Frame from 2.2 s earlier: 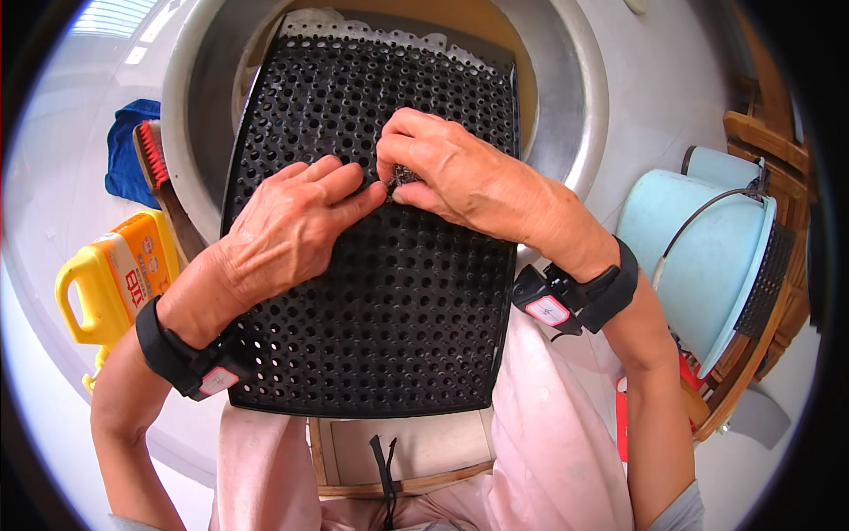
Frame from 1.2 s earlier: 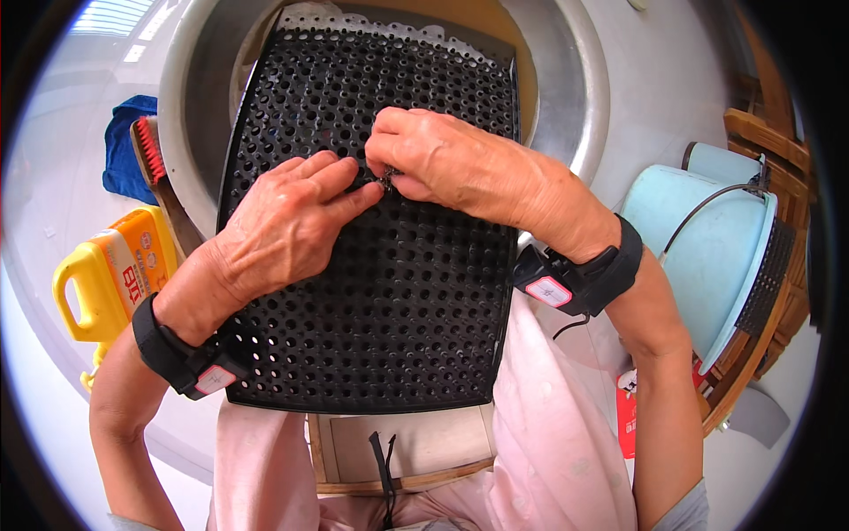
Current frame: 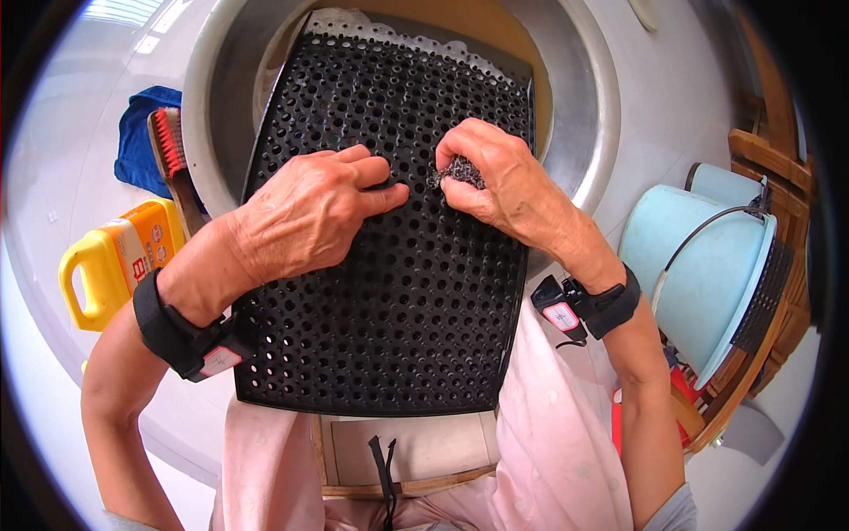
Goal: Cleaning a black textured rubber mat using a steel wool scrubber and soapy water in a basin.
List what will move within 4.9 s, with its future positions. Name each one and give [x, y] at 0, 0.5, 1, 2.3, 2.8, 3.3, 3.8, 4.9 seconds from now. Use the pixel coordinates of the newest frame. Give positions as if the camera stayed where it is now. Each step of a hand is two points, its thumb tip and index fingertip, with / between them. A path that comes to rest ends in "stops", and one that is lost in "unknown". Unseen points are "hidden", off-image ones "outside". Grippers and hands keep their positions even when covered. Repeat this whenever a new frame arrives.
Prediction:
steel wool scrubber: [459, 173] [458, 170] hidden [440, 193] [438, 186] [430, 192] [393, 228] [406, 207]
left hand: [345, 215]/[395, 190] [331, 221]/[386, 203] [339, 219]/[387, 198] [304, 237]/[358, 209] [306, 232]/[360, 212] [305, 230]/[359, 214] [313, 224]/[346, 206] [312, 220]/[329, 214]

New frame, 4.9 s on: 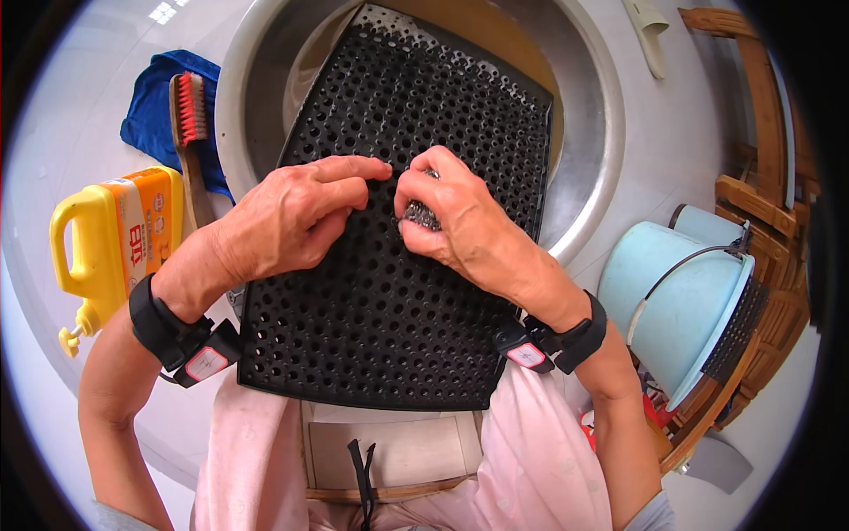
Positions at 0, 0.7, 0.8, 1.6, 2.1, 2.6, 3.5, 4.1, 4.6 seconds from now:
steel wool scrubber: [422, 212] [531, 130] [556, 99] [503, 57] [426, 91] [416, 190] [450, 191] [426, 227] [421, 222]
left hand: [328, 212]/[348, 208] [325, 210]/[339, 206] [329, 209]/[346, 207] [322, 217]/[341, 214] [324, 216]/[345, 214] [321, 214]/[341, 208] [318, 218]/[376, 206] stops
right hand: [408, 228]/[410, 208] [498, 119]/[501, 115] [528, 90]/[535, 88] [493, 62]/[496, 37] [419, 107]/[417, 81] [416, 210]/[407, 173] [434, 213]/[429, 176] [433, 233]/[430, 210] [439, 231]/[421, 206]

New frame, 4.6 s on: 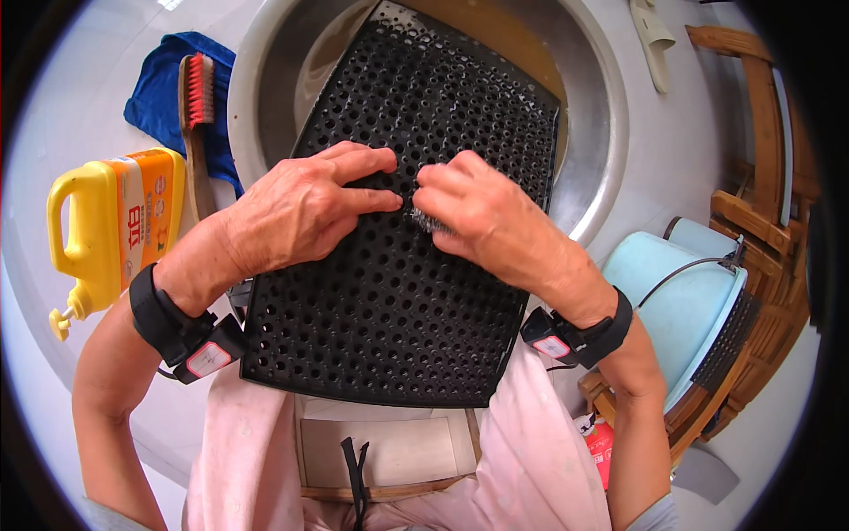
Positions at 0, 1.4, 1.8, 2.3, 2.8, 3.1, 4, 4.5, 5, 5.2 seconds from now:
steel wool scrubber: [430, 219] [432, 237] [437, 238] [444, 231] [441, 236] [442, 238] [437, 237] [423, 159] [392, 136] [397, 147]
left hand: [341, 212]/[392, 200] [339, 213]/[390, 201] [340, 212]/[394, 202] [340, 213]/[393, 202] [338, 214]/[393, 206] [330, 217]/[395, 212] [332, 223]/[392, 210] [323, 217]/[388, 202] stops
right hand: [446, 230]/[430, 204] [440, 250]/[427, 229] [445, 257]/[427, 222] [447, 258]/[425, 223] [447, 260]/[426, 231] [445, 261]/[427, 229] [441, 259]/[427, 227] [423, 172]/[416, 134] [392, 147]/[395, 122] [396, 160]/[395, 140]

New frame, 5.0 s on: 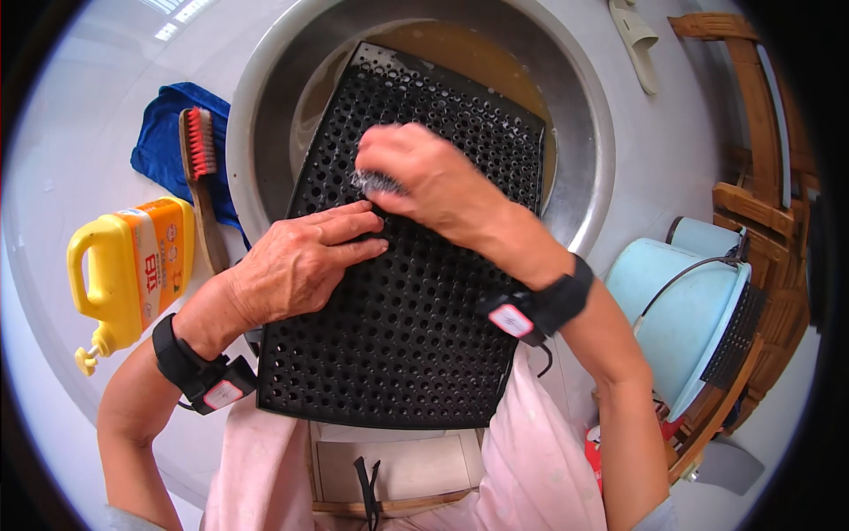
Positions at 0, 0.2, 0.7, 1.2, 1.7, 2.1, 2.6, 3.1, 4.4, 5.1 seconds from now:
steel wool scrubber: [377, 182] [383, 191] [389, 196] [400, 183] [393, 198] [392, 198] [383, 197] hidden [354, 136] [357, 131]
right hand: [378, 192]/[377, 168] [384, 202]/[380, 185] [391, 201]/[391, 191] [395, 196]/[382, 172] [396, 211]/[378, 180] [395, 209]/[381, 182] [384, 203]/[364, 183] [376, 191]/[366, 176] [350, 139]/[354, 129] [353, 127]/[355, 122]

